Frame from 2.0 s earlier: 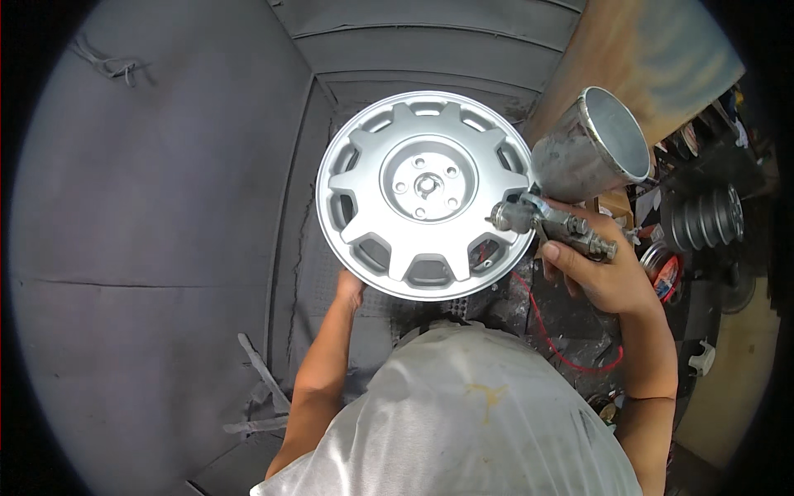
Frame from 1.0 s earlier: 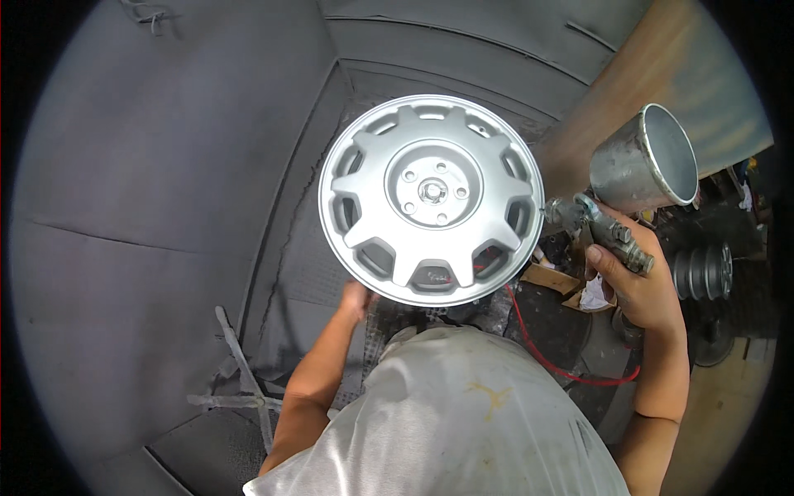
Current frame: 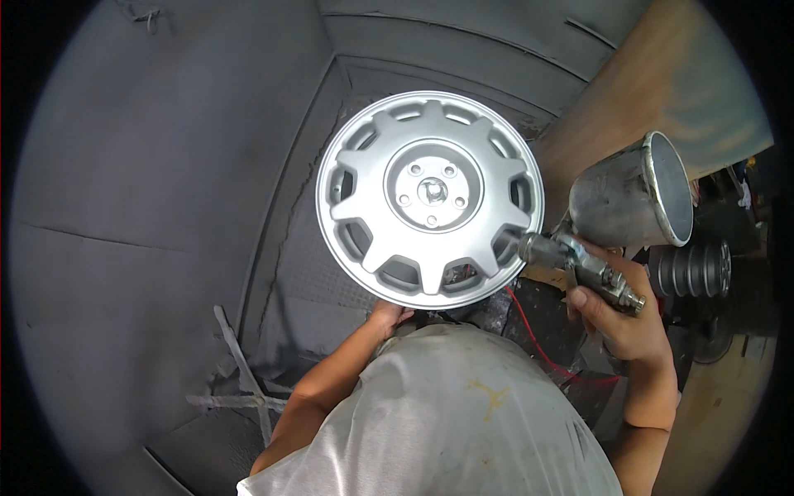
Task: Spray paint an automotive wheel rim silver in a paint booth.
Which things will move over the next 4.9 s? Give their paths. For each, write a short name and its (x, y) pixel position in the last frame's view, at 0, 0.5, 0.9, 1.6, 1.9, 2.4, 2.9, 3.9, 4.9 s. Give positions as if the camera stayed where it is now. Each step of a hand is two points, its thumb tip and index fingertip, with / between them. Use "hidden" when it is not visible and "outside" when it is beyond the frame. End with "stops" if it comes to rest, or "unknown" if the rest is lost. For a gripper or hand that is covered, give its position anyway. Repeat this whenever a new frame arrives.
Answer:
silver wheel rim: (431, 196) (423, 194) (410, 189) (393, 202) (382, 213) (362, 216) (339, 229) (300, 249) (283, 250)
metal spray gun with paint cup: (593, 246) (638, 284) (647, 312) (638, 364) (573, 366) (523, 364) (444, 380) (326, 401) (301, 424)
left hand: (406, 291)/(412, 292) (410, 294)/(415, 296) (409, 294)/(413, 296) (334, 281)/(342, 277) (353, 301)/(365, 300) (322, 292)/(334, 288) (319, 308)/(333, 307) (283, 320)/(297, 315) (247, 310)/(258, 301)
right hand: (574, 300)/(567, 252) (619, 319)/(617, 272) (620, 339)/(617, 314) (611, 391)/(619, 346) (538, 401)/(548, 352) (479, 388)/(502, 344) (406, 394)/(430, 357) (305, 409)/(329, 382) (282, 436)/(298, 401)

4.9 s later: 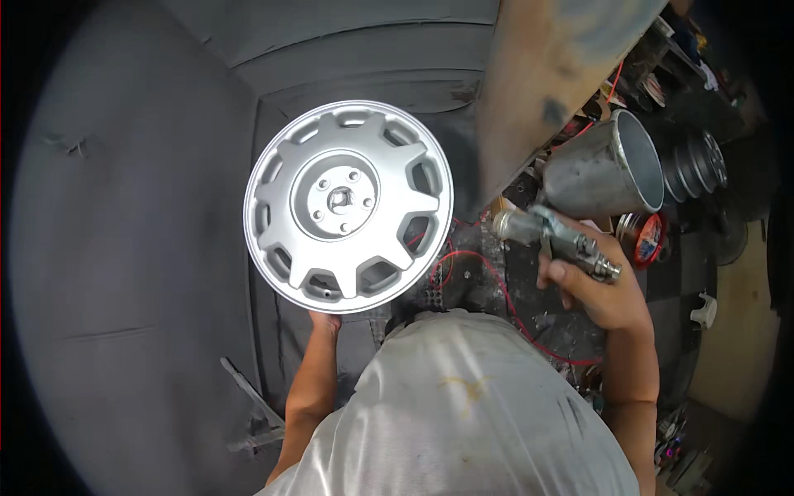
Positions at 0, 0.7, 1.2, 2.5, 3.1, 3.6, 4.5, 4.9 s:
silver wheel rim: (346, 202) (348, 199) (351, 200) (355, 198) (364, 197) (373, 195) (371, 194) (362, 187)
metal spray gun with paint cup: (571, 223) (570, 247) (599, 203) (523, 261) (328, 236) (305, 129) (275, 69) (321, 44)
left hand: (310, 284)/(319, 273) (367, 300)/(371, 293) (341, 299)/(348, 292) (418, 295)/(422, 291) (404, 298)/(405, 295) (387, 303)/(393, 300) (316, 283)/(321, 275) (346, 289)/(349, 282)
right hand: (550, 267)/(539, 219) (569, 295)/(548, 259) (590, 244)/(587, 202) (531, 312)/(498, 266) (336, 289)/(326, 252) (306, 182)/(299, 151) (274, 98)/(286, 103) (316, 66)/(323, 71)

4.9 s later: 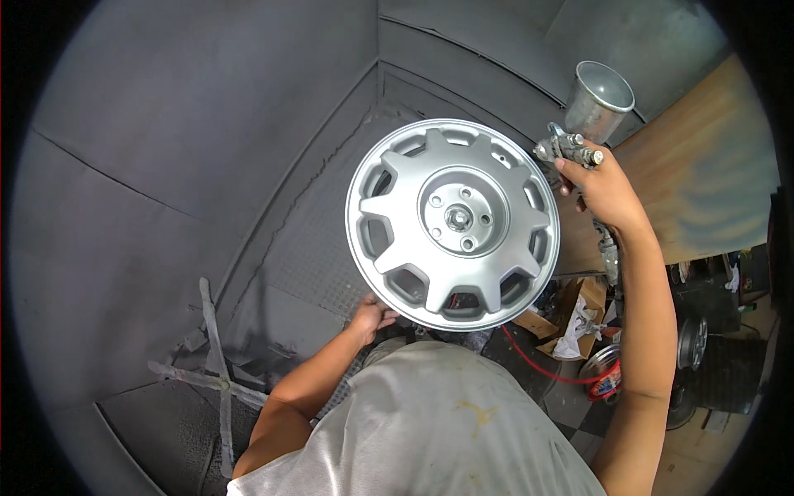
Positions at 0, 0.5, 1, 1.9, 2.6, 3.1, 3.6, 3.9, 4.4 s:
silver wheel rim: (455, 222) (459, 209) (453, 202) (454, 211) (454, 213) (447, 213) (444, 202) stops
metal spray gun with paint cup: (576, 140) (512, 153) (527, 102) (529, 105) (605, 144) (654, 200) (662, 296) (647, 323) (643, 326)
left hand: (387, 300)/(391, 294) (394, 281)/(396, 277) (391, 279)/(397, 278) (382, 278)/(386, 273) (411, 331)/(419, 334) (352, 230)/(358, 229) (404, 289)/(408, 289) (489, 349)/(483, 354) (467, 369)/(467, 365)
right hand: (557, 154)/(556, 161) (504, 183)/(489, 171) (515, 123)/(510, 124) (522, 137)/(524, 146) (587, 165)/(583, 169) (640, 213)/(633, 204) (650, 312)/(645, 293) (639, 338)/(632, 311) (636, 336)/(632, 316)

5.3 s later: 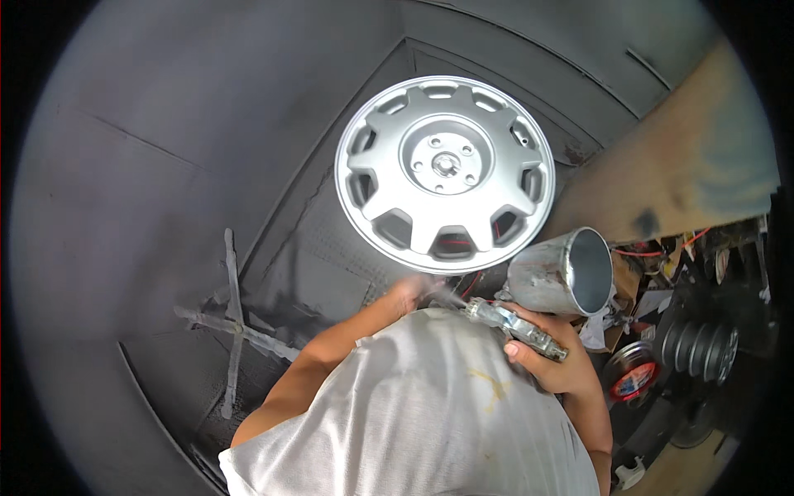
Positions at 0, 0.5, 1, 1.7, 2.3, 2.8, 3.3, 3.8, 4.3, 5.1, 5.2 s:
silver wheel rim: (445, 170) (505, 191) hidden hidden (434, 185) (441, 185) (461, 195) (467, 199) (465, 197) (507, 207) (513, 208)
metal spray gun with paint cup: (527, 316) (667, 265) (664, 401) (619, 410) (618, 389) (621, 373) (600, 365) (661, 349) (628, 373) (644, 366) (659, 352)
left hand: (437, 279)/(442, 274) (460, 280)/(465, 276) unknown
right hand: (512, 348)/(507, 311) (636, 303)/(636, 249) (645, 414)/(654, 387) (595, 432)/(607, 402) (603, 406)/(608, 384) (608, 386)/(614, 359) (584, 381)/(591, 348) (643, 366)/(656, 331) (607, 402)/(615, 361) (632, 386)/(635, 360) (647, 369)/(651, 345)

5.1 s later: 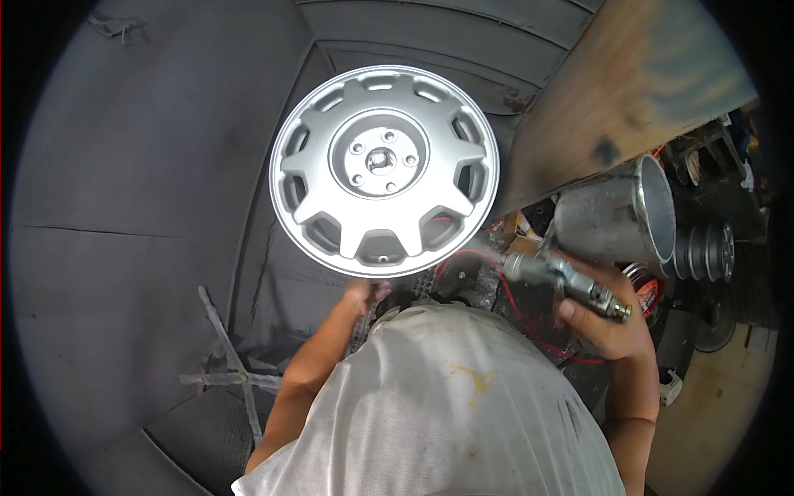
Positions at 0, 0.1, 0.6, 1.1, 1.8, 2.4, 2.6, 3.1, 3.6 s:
silver wheel rim: (383, 166) (390, 164) (392, 162) (360, 169) (368, 169) (370, 170) (373, 170) (384, 162) (388, 160)
metal spray gun with paint cup: (577, 267) (605, 232) (632, 218) (600, 243) (600, 240) (576, 256) (626, 213) (599, 285) (631, 236)
left hand: (376, 269)/(382, 270) (356, 250)/(363, 248) (377, 260)/(380, 258) (368, 280)/(372, 279) (378, 277)/(381, 276) (316, 251)/(327, 251) (299, 231)/(308, 228) (362, 258)/(372, 261) (323, 235)/(333, 233)
right hand: (564, 309)/(556, 264) (593, 269)/(590, 229) (623, 249)/(616, 212) (581, 286)/(577, 238) (580, 287)/(579, 233) (554, 307)/(554, 258) (601, 239)/(606, 203) (589, 330)/(579, 285) (618, 268)/(616, 236)

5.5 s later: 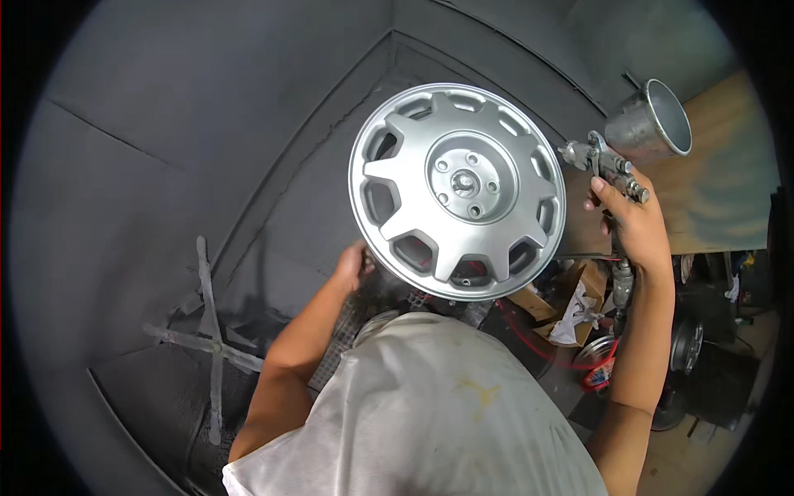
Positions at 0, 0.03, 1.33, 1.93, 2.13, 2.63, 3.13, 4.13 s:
silver wheel rim: (460, 188) (460, 188) (452, 176) (443, 166) (441, 158) (443, 158) (458, 152) (463, 152)
metal spray gun with paint cup: (612, 157) (611, 155) (580, 116) (585, 228) (563, 241) (543, 259) (540, 189) (536, 157)
left hand: (367, 241)/(371, 247) (364, 234)/(369, 241) (392, 257)/(395, 264) (397, 217)/(402, 218) (448, 258)/(451, 261) (447, 283)/(453, 283) (431, 238)/(438, 233) (423, 229)/(430, 234)
right hand: (596, 177)/(589, 156) (595, 171)/(588, 153) (565, 134)/(559, 130) (574, 235)/(572, 237) (550, 248)/(555, 241) (530, 272)/(534, 258) (520, 212)/(525, 193) (518, 174)/(526, 157)

